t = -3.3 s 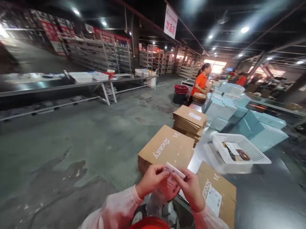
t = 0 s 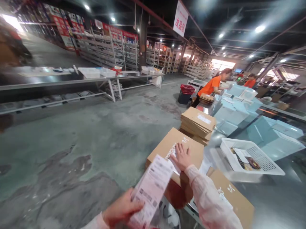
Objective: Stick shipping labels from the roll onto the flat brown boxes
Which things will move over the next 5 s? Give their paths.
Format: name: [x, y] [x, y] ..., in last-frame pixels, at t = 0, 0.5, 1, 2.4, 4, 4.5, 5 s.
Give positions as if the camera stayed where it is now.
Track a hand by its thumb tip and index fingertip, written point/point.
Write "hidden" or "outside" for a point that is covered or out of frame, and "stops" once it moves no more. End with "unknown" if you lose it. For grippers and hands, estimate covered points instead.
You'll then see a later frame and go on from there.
strip of shipping labels: [151, 190] [165, 157] [179, 179] [170, 183] [153, 196] [164, 160] [183, 181]
flat brown box: [177, 154] [184, 166] [236, 207] [230, 204] [230, 204] [230, 204] hidden
flat brown box: hidden hidden [176, 157] [176, 157] [176, 157] [183, 163] [232, 210]
left hand: [146, 200]/[152, 201] [166, 149]/[166, 148] [179, 183]/[177, 177] [172, 173]/[171, 178] [149, 212]/[153, 206] [166, 149]/[166, 150] [184, 190]/[182, 187]
right hand: [170, 156]/[175, 146] [194, 174]/[195, 169] [243, 217]/[250, 212] [172, 175]/[171, 175] [172, 154]/[178, 144] unknown

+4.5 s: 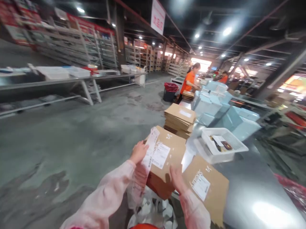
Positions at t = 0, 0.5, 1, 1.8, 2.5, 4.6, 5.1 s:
strip of shipping labels: [147, 156] [162, 170] [158, 184] [148, 178] [152, 185] hidden [147, 152]
flat brown box: [165, 155] [207, 185] [201, 180] stops
flat brown box: hidden [156, 150] [156, 150] [156, 150] [156, 150] [156, 150] [164, 157]
left hand: [149, 145]/[149, 146] [163, 178]/[163, 176] [158, 170]/[155, 178] [148, 168]/[151, 171] [141, 175]/[150, 166] unknown

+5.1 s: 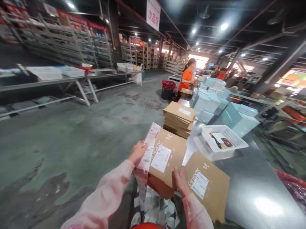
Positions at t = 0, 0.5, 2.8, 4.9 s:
strip of shipping labels: [147, 153] [160, 171] [158, 169] [136, 159]
flat brown box: [165, 157] [205, 183] hidden hidden
flat brown box: hidden [155, 153] [206, 185] [198, 180]
left hand: [151, 144]/[150, 146] [159, 175]/[161, 174] [158, 174]/[158, 173] [137, 157]/[139, 164]
right hand: [176, 167]/[177, 159] [202, 182]/[206, 178] [195, 187]/[198, 177] [145, 200]/[143, 191]

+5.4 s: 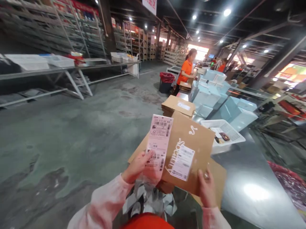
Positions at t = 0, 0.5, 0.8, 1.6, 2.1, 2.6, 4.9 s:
strip of shipping labels: [157, 146] [159, 179] [153, 184] [137, 189] [146, 152] [162, 162] [157, 164]
flat brown box: [184, 153] [204, 179] [204, 179] [204, 179] [204, 179] hidden hidden
flat brown box: [140, 151] [140, 151] [140, 151] [140, 151] [163, 155] [207, 180] hidden
flat brown box: hidden hidden hidden hidden hidden [155, 154] [208, 180]
left hand: [154, 148]/[158, 152] [159, 177]/[159, 169] [153, 179]/[151, 181] [128, 205]/[135, 206] [149, 143]/[149, 144] [161, 173]/[162, 167] [159, 168]/[159, 165]
right hand: [201, 171]/[204, 166] [154, 184]/[151, 178] [154, 179]/[151, 178] [151, 154]/[154, 143] [173, 163]/[174, 160] [197, 182]/[201, 176] [210, 186]/[215, 180]

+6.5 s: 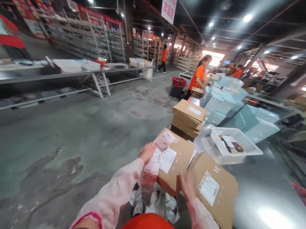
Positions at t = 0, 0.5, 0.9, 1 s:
strip of shipping labels: [155, 158] [169, 165] [167, 175] [168, 176]
flat brown box: [171, 158] [219, 184] [219, 190] [219, 190]
left hand: [156, 145]/[156, 144] [171, 163]/[171, 159] [169, 171]/[169, 170] [167, 172]/[166, 174]

